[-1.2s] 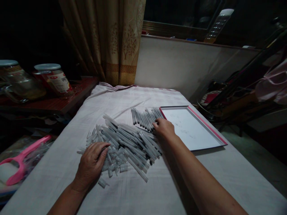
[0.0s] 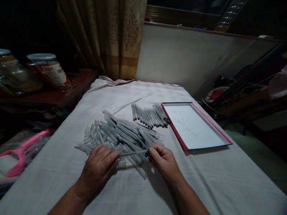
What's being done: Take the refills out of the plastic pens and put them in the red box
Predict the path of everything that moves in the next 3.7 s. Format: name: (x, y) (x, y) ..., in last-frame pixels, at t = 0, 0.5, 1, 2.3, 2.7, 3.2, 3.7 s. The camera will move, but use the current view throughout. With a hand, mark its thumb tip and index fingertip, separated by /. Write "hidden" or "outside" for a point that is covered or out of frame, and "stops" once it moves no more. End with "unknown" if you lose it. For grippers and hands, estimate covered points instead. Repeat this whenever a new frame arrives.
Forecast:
left hand: (117, 158)/(120, 154) (118, 159)/(119, 155) (118, 159)/(119, 155) (115, 160)/(115, 168) (114, 159)/(115, 167) (113, 156)/(116, 153) (114, 157)/(117, 154)
right hand: (148, 148)/(150, 157) (148, 151)/(147, 151) (148, 153)/(147, 149) (150, 155)/(149, 154) (151, 154)/(150, 154) (165, 145)/(162, 147) (166, 142)/(162, 141)

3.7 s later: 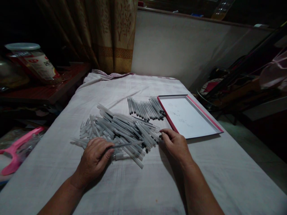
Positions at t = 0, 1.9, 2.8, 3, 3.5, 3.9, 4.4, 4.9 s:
translucent grey plastic pen: (127, 144) (149, 129) hidden hidden hidden hidden hidden hidden
translucent grey plastic pen: hidden hidden hidden hidden hidden hidden (125, 136) (130, 146)
left hand: (111, 150)/(113, 147) (98, 141)/(97, 154) (104, 140)/(107, 136) (104, 140)/(108, 136) (104, 139)/(108, 136) (104, 140)/(108, 136) (109, 143)/(109, 133) (117, 152)/(118, 149)
right hand: (162, 134)/(158, 133) (158, 133)/(155, 135) (160, 118)/(159, 115) (149, 116)/(149, 112) (142, 112)/(142, 109) unknown

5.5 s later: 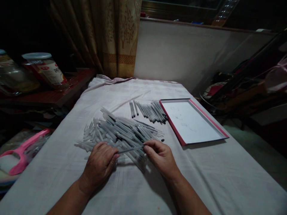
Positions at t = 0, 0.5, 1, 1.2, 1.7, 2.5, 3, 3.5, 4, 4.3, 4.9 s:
translucent grey plastic pen: (131, 149) (131, 150) (131, 150) (131, 150) (132, 150) (128, 147) (132, 147) (126, 143) (133, 148) (130, 154) (157, 131)
left hand: (116, 155)/(118, 154) (117, 155)/(118, 154) (118, 155)/(119, 154) (118, 155)/(119, 155) (118, 156)/(118, 155) (115, 153)/(116, 150) (116, 153)/(117, 149) (113, 150)/(112, 146) (118, 153)/(119, 150) (120, 157)/(120, 153) (103, 148)/(101, 157)
right hand: (145, 147)/(143, 149) (145, 149)/(143, 145) (144, 148)/(142, 147) (146, 147)/(143, 146) (145, 148)/(143, 148) (160, 137)/(156, 139) (151, 142)/(152, 147) (167, 133)/(165, 137) (149, 142)/(150, 152) (141, 149)/(145, 159) (165, 136)/(163, 141)

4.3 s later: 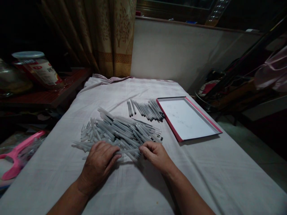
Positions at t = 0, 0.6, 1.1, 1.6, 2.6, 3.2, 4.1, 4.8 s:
translucent grey plastic pen: (129, 152) (155, 129) (143, 132) hidden hidden hidden hidden hidden
translucent grey plastic pen: hidden hidden hidden (133, 107) (130, 135) (130, 145) (131, 149) (129, 149)
left hand: (119, 155)/(119, 152) (101, 147)/(100, 156) (108, 141)/(111, 134) (102, 140)/(105, 133) (108, 146)/(107, 134) (111, 151)/(112, 145) (122, 151)/(123, 150) (119, 153)/(121, 150)
right hand: (140, 147)/(143, 156) (162, 133)/(161, 138) (152, 138)/(150, 139) (135, 116)/(137, 117) (143, 135)/(140, 134) (146, 143)/(145, 142) (141, 147)/(139, 148) (140, 148)/(139, 147)

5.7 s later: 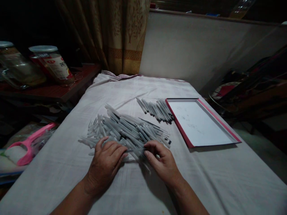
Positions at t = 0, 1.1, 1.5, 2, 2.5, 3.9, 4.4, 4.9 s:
translucent grey plastic pen: (135, 150) (155, 135) hidden hidden hidden hidden hidden hidden
translucent grey plastic pen: hidden (102, 136) (109, 143) (107, 143) (104, 147) hidden hidden hidden
translucent grey plastic pen: hidden hidden hidden hidden hidden (139, 106) (139, 107) (130, 140)
left hand: (125, 154)/(128, 152) (107, 139)/(106, 138) (108, 138)/(107, 140) (107, 139)/(109, 140) (100, 139)/(101, 139) (108, 135)/(107, 130) (109, 140)/(110, 137) (110, 145)/(112, 133)
right hand: (147, 151)/(144, 150) (167, 139)/(163, 139) (126, 160)/(129, 155) (120, 156)/(125, 166) (114, 159)/(121, 170) (151, 124)/(152, 130) (144, 111)/(147, 114) (144, 144)/(144, 150)

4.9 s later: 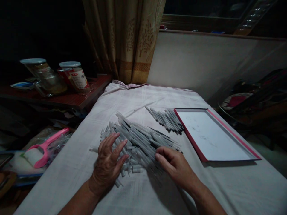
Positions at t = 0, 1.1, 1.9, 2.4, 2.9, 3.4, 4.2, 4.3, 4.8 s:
translucent grey plastic pen: (144, 149) (144, 158) (148, 159) (147, 157) (148, 158) (146, 155) (147, 156) (148, 155) (152, 154)
left hand: (123, 152)/(127, 141) (129, 156)/(132, 152) (133, 161)/(135, 157) (133, 161)/(135, 157) (134, 161)/(135, 158) (131, 160)/(132, 160) (131, 160)/(134, 155) (131, 160)/(134, 155) (125, 153)/(127, 148)
right hand: (157, 154)/(157, 160) (158, 162)/(156, 164) (162, 158)/(159, 160) (161, 159)/(158, 156) (161, 157)/(158, 157) (168, 155)/(166, 155) (176, 149)/(171, 150) (169, 154)/(163, 155) (172, 154)/(169, 160)

